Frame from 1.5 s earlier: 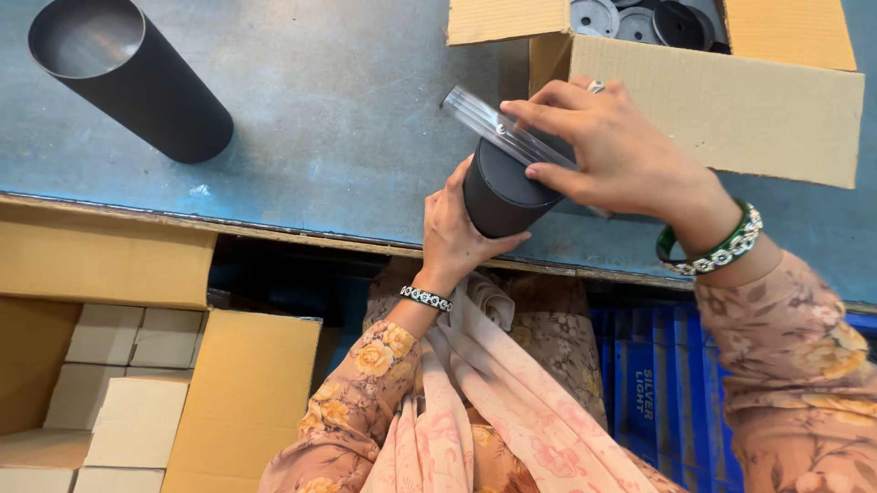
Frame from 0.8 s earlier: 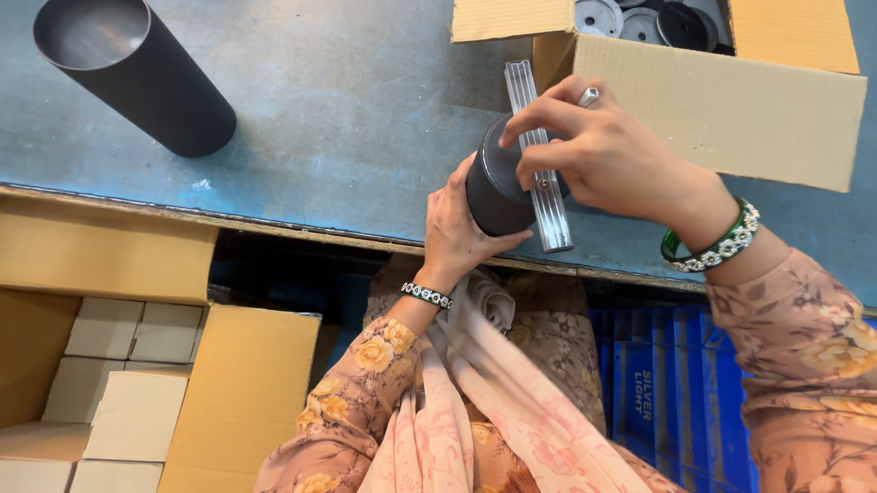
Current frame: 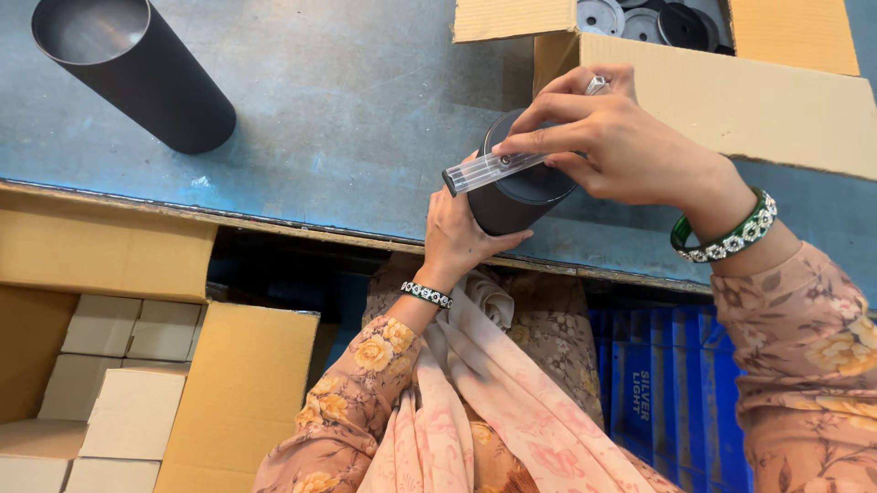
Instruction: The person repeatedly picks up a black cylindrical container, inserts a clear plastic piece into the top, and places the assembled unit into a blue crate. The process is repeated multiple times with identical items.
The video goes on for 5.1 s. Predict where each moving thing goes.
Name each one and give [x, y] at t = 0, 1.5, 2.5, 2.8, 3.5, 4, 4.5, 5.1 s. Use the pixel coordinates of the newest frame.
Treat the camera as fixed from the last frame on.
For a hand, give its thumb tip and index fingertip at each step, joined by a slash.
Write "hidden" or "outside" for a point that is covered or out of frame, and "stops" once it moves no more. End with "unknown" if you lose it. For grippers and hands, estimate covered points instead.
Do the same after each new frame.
clear plastic bar tool with two pins: [528, 153] [536, 150] [602, 117] [658, 208] [603, 208] stops
black round lid with holes: [530, 156] [527, 153] [535, 149] [537, 151] [538, 152] [547, 138] [677, 8] hidden
right hand: [550, 167]/[503, 158] [546, 149]/[529, 167] [592, 123]/[610, 54] [665, 217]/[652, 182] [568, 172]/[586, 131] [584, 111]/[578, 77] outside [632, 49]/[630, 48]

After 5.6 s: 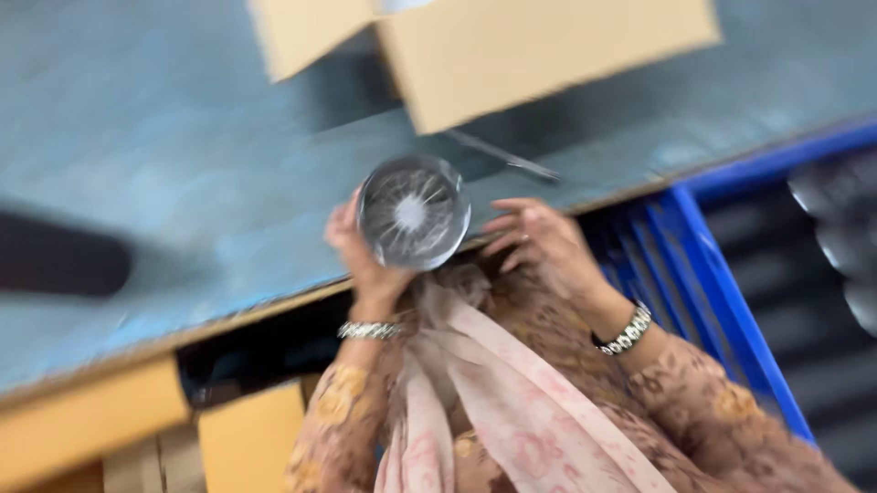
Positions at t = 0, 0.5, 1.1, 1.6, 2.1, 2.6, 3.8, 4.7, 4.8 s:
black cylindrical container: [411, 216] [605, 285] outside hidden hidden hidden hidden hidden hidden
black cylindrical container: [48, 255] [48, 255] [48, 255] [48, 255] [48, 255] [48, 255] [18, 222] [334, 160] [321, 169]
left hand: [438, 231]/[381, 186] [581, 267]/[622, 255] [495, 204]/[491, 183] [508, 207]/[506, 187] [508, 214]/[507, 193] [531, 228]/[529, 205] outside [311, 178]/[267, 118] [284, 192]/[247, 132]
right hand: [527, 210]/[494, 206] [654, 293]/[608, 290] outside [874, 266]/outside unknown

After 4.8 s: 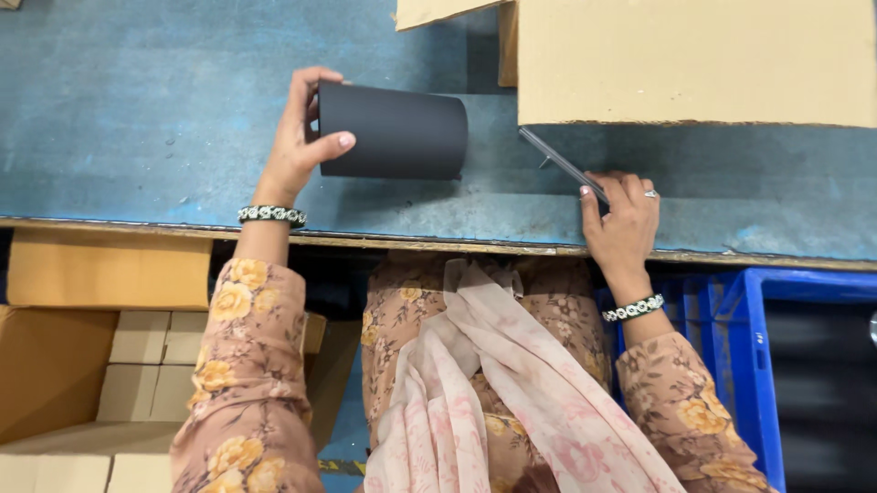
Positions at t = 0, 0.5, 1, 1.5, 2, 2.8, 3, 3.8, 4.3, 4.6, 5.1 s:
clear plastic bar tool with two pins: [567, 167] [567, 167] [582, 164] [632, 179] [505, 139] [486, 149] [492, 148] [490, 167] [503, 153] [511, 152] [502, 158]
black cylindrical container: [392, 133] [378, 136] [416, 168] [497, 181] [502, 189] [509, 182] [508, 183] [504, 188] stops
black round lid with holes: hidden hidden [411, 134] [503, 150] [508, 163] [515, 157] [513, 157] [491, 165] [487, 162] [494, 163] [480, 164]
left hand: [353, 143]/[336, 78] [403, 189]/[405, 86] [435, 209]/[373, 108] [480, 228]/[468, 112] [506, 258]/[446, 148] [513, 242]/[454, 162] [512, 241]/[452, 163] [509, 246]/[451, 153] stops
right hand: [585, 190]/[588, 178] [583, 189]/[589, 176] [595, 191]/[605, 179] [643, 212]/[647, 195] [556, 149]/[553, 138] [535, 150]/[517, 134] [531, 153]/[506, 127] [523, 160]/[477, 148] [500, 171]/[499, 116] [493, 175]/[502, 124] [512, 163]/[498, 163]

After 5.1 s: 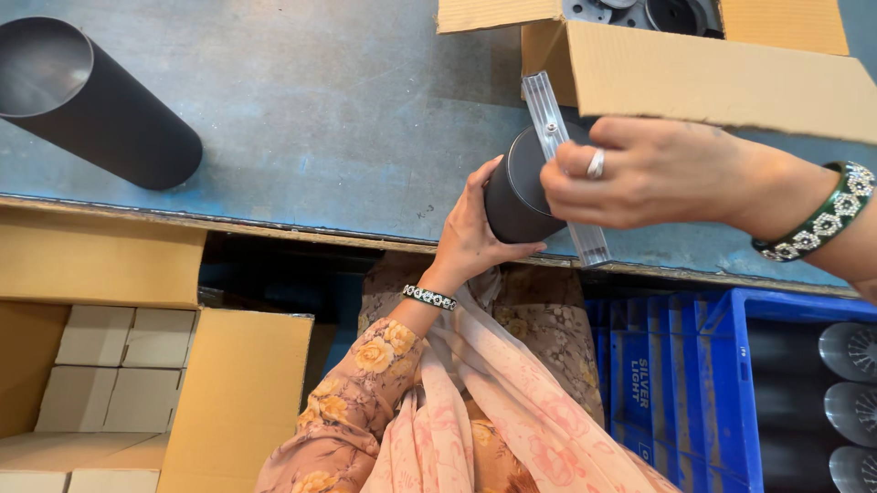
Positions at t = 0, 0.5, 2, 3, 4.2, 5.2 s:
clear plastic bar tool with two pins: [565, 167] [546, 155] [533, 171] [547, 169] [612, 188] [629, 156]
black cylindrical container: [529, 194] [534, 195] [521, 203] [510, 211] [505, 209] [489, 191]
black round lid with holes: [551, 170] [556, 172] [543, 178] [552, 178] [533, 181] [618, 86]
left hand: [544, 248]/[499, 157] [543, 248]/[499, 155] [511, 258]/[496, 159] [491, 261]/[486, 170] [490, 261]/[487, 160] [483, 250]/[484, 181]
right hand: [583, 172]/[570, 170] [562, 184]/[540, 148] [562, 193]/[528, 155] [562, 190]/[529, 153] [620, 194]/[615, 171] [590, 143]/[644, 38]

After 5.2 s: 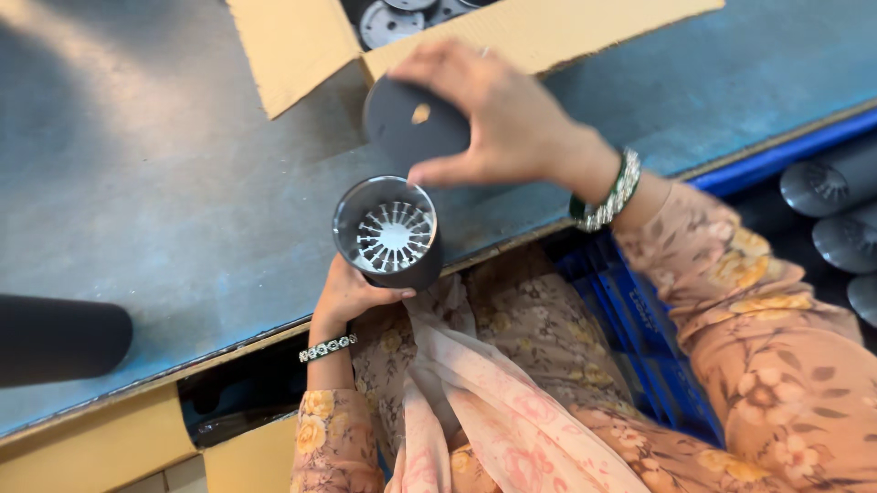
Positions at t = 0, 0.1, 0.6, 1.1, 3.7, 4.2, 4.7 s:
black cylindrical container: [392, 238] [392, 238] [402, 244] [410, 243] hidden hidden hidden
black round lid with holes: [418, 120] [420, 51] [430, 2] [378, 49] stops
black cylindrical container: [55, 340] [55, 340] [55, 340] [55, 340] [55, 340] [55, 340] [10, 323]
left hand: [410, 294]/[386, 230] [410, 296]/[379, 224] [411, 303]/[374, 215] [417, 297]/[374, 207] [491, 264]/[481, 219] [352, 271]/[330, 247] [5, 272]/outside
right hand: [423, 178]/[411, 74] [417, 106]/[416, 19] [425, 49]/outside outside unknown

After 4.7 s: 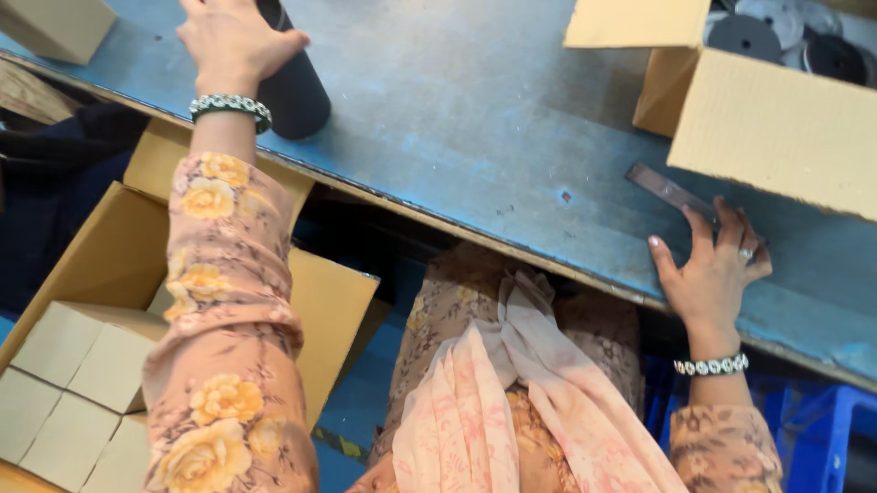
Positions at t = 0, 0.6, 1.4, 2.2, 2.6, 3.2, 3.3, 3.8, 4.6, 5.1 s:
clear plastic bar tool with two pins: [681, 199] [681, 199] [681, 199] [681, 199] [681, 199] [681, 199] [681, 199] [681, 199] [681, 199] [813, 210]
black cylindrical container: [285, 75] [595, 155] [530, 157] [579, 136] [596, 160] [585, 166] [583, 169] [573, 181] [572, 187] [549, 181]
left hand: [305, 35]/[246, 13] [595, 165]/[622, 75] [509, 183]/[507, 65] [568, 190]/[565, 77] [591, 219]/[559, 102] [581, 248]/[535, 135] [580, 243]/[536, 139] [553, 254]/[524, 126] [561, 246]/[535, 148] [547, 247]/[506, 158]
right hand: [652, 241]/[687, 216] [652, 240]/[684, 217] [652, 239]/[681, 218] [652, 238]/[681, 218] [651, 236]/[681, 215] [676, 230]/[683, 221] [679, 229]/[689, 217] [686, 227]/[698, 214] [695, 233]/[696, 229] [810, 271]/[787, 224]

